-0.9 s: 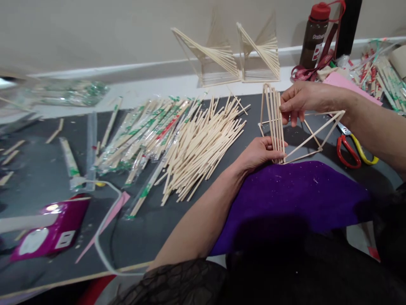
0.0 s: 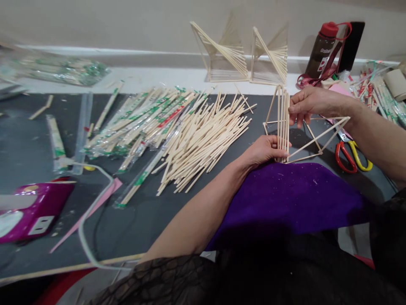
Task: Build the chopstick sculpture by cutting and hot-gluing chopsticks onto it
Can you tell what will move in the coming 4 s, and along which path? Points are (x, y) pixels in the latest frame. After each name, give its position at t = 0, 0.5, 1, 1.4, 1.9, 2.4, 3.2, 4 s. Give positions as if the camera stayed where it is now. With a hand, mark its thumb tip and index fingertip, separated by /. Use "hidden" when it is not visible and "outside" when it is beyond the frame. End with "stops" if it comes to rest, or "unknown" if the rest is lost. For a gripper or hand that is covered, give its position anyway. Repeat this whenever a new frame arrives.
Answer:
bare wooden chopstick: (288, 126) (289, 127) (288, 127) (289, 127) (288, 127) (287, 131) (291, 127) (373, 177)
left hand: (290, 156)/(290, 148) (290, 156)/(291, 148) (290, 156)/(290, 147) (291, 156)/(291, 148) (290, 156)/(291, 148) (289, 157)/(288, 148) (290, 157)/(288, 148) (279, 155)/(279, 143)
right hand: (283, 114)/(290, 120) (283, 114)/(290, 119) (282, 113)/(290, 118) (282, 113)/(289, 117) (283, 114)/(290, 118) (284, 115)/(291, 118) (290, 102)/(296, 105) (392, 145)/(381, 152)

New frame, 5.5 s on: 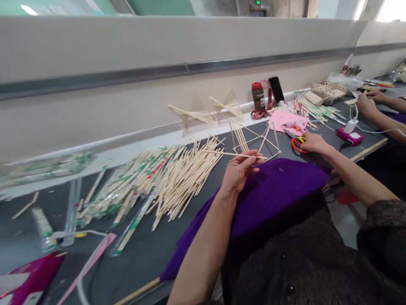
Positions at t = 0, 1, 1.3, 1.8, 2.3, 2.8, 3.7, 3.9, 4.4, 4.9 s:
bare wooden chopstick: (233, 154) (190, 155) (189, 156) (199, 157) (204, 160) (220, 202) hidden hidden hidden hidden
scissors with red and yellow handles: (298, 143) (250, 151) (250, 154) (251, 157) (254, 158) (261, 166) (258, 161) (256, 162) stops
left hand: (258, 158)/(256, 153) (215, 144)/(211, 143) (211, 144)/(205, 142) (218, 146)/(215, 144) (225, 148)/(223, 147) (226, 153)/(227, 159) (235, 158)/(232, 160) (232, 158)/(229, 158) (240, 162)/(238, 161) (239, 159)/(235, 160)
right hand: (302, 147)/(303, 138) (246, 169)/(240, 151) (248, 167)/(240, 156) (247, 171)/(241, 157) (246, 170)/(242, 157) (261, 182)/(248, 168) (258, 174)/(248, 159) (256, 176)/(247, 158) (254, 181)/(245, 157) (254, 178)/(247, 161)

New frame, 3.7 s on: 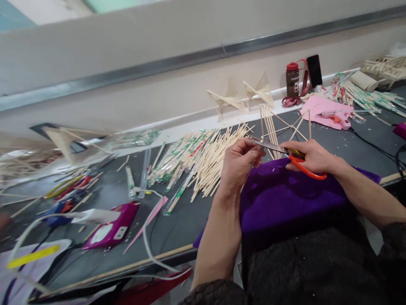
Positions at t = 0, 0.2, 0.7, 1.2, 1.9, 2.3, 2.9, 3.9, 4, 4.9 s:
left hand: (264, 148)/(261, 149) (262, 147)/(259, 147) (270, 152)/(267, 151) (268, 149)/(264, 149) (269, 149)/(263, 149) (270, 149)/(264, 151) (269, 149)/(264, 151) (271, 149)/(267, 151) (273, 149)/(268, 152) (270, 147)/(267, 151)
right hand: (286, 168)/(277, 150) (284, 169)/(276, 148) (281, 174)/(274, 146) (282, 171)/(276, 151) (284, 165)/(277, 148) (280, 172)/(276, 148) (283, 167)/(277, 151) (280, 172)/(276, 150) (280, 173)/(276, 149) (288, 161)/(279, 149)

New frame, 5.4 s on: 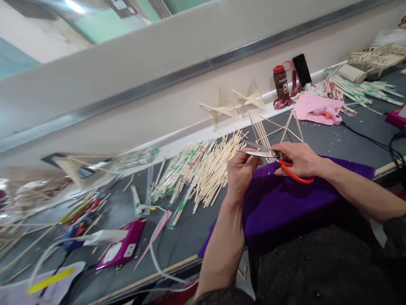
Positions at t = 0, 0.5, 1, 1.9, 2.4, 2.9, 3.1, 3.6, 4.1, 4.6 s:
right hand: (275, 173)/(270, 152) (276, 173)/(270, 154) (282, 164)/(272, 153) (275, 173)/(270, 152) (280, 167)/(271, 154) (279, 165)/(272, 154) (277, 171)/(271, 153) (276, 173)/(270, 155) (281, 166)/(271, 154) (277, 170)/(271, 153)

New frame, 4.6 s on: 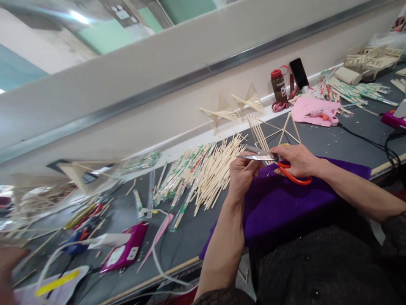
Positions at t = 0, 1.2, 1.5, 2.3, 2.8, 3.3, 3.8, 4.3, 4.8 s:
left hand: (263, 156)/(257, 159) (264, 153)/(261, 159) (263, 153)/(262, 158) (265, 157)/(262, 163) (262, 158)/(261, 163) (264, 158)/(264, 164) (266, 157)/(262, 166) (263, 158)/(261, 159) (264, 158)/(264, 161)

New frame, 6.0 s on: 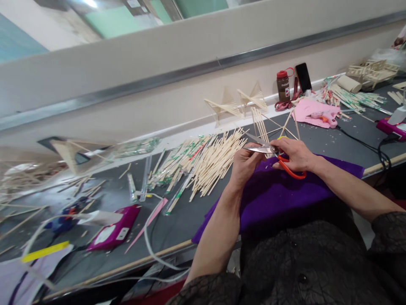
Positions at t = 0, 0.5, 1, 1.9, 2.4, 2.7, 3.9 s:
left hand: (266, 148)/(264, 153) (266, 152)/(265, 157) (266, 149)/(264, 159) (266, 148)/(263, 152) (266, 149)/(264, 155) (265, 150)/(265, 155) (267, 148)/(264, 163)

